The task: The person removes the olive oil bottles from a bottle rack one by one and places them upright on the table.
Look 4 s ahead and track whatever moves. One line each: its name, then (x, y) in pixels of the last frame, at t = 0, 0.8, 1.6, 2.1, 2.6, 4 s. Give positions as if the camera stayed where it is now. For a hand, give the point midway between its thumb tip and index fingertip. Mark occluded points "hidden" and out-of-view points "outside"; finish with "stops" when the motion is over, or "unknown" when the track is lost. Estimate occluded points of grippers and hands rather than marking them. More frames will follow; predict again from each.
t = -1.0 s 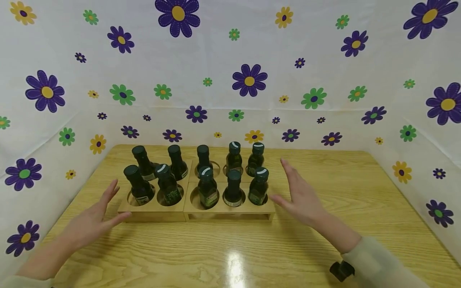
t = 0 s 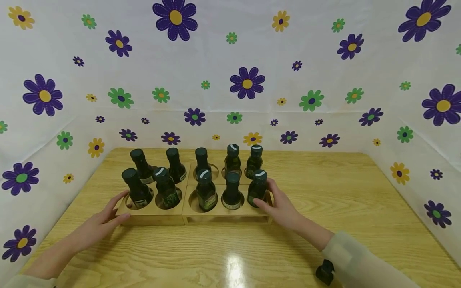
dark green olive oil bottle with white-marked cap: (257, 190) (277, 173) (287, 154) stops
right hand: (256, 188) (276, 170) (287, 150) (288, 149) (287, 149) (261, 163)

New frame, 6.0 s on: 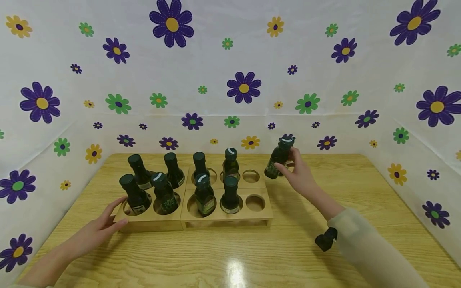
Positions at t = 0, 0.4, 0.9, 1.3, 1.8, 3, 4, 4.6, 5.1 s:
dark green olive oil bottle with white-marked cap: (278, 158) (298, 159) (304, 159) (301, 159) stops
right hand: (279, 156) (297, 156) (304, 154) (302, 154) (301, 153) (290, 159) (237, 195) (231, 200) (232, 200)

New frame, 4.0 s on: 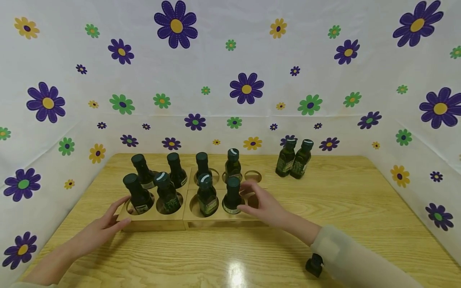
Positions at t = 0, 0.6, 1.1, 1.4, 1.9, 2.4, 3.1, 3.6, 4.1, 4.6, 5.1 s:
round dark olive oil bottle with pale label: (232, 195) (232, 195) (233, 196) (239, 189) (267, 171) (296, 166) (321, 162) (324, 160) (318, 160) stops
right hand: (239, 195) (233, 200) (234, 200) (240, 190) (268, 172) (295, 167) (319, 164) (322, 160) (316, 160) stops

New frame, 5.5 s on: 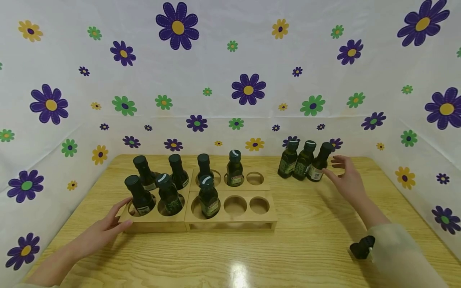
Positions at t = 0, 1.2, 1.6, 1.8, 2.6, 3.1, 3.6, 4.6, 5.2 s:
dark green olive oil bottle with white-marked cap: (235, 168) (235, 168) (235, 168) (235, 168) (234, 169) (235, 168) (237, 164) (286, 153) (316, 165)
right hand: (326, 161) (256, 166) (243, 165) (240, 165) (236, 167) (236, 168) (239, 162) (286, 153) (317, 163)

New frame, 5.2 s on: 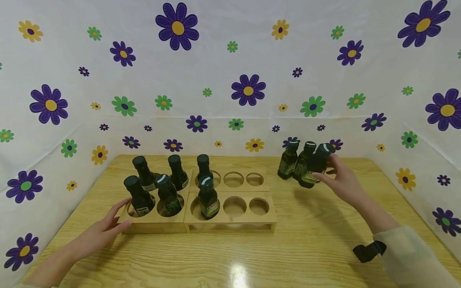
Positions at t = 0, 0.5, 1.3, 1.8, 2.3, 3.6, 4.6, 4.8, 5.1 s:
dark green olive oil bottle with white-marked cap: (316, 166) (336, 172) (338, 169) (335, 164) stops
right hand: (317, 164) (334, 170) (338, 164) (335, 159) (339, 162) (247, 186) (208, 194) stops

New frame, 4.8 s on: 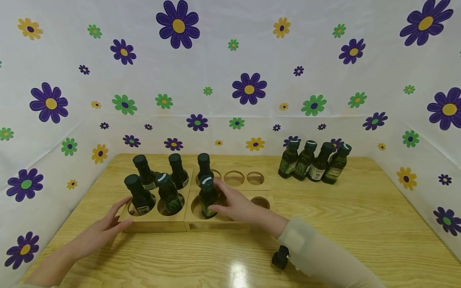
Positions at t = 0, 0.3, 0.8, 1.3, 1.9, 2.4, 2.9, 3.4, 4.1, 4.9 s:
dark green olive oil bottle with white-marked cap: (209, 197) (209, 197) (210, 195) (228, 176) (268, 160) (292, 162) (295, 167) (294, 169) stops
right hand: (209, 194) (209, 195) (212, 192) (230, 176) (268, 160) (294, 160) (295, 165) (294, 167) (292, 167) (299, 170)

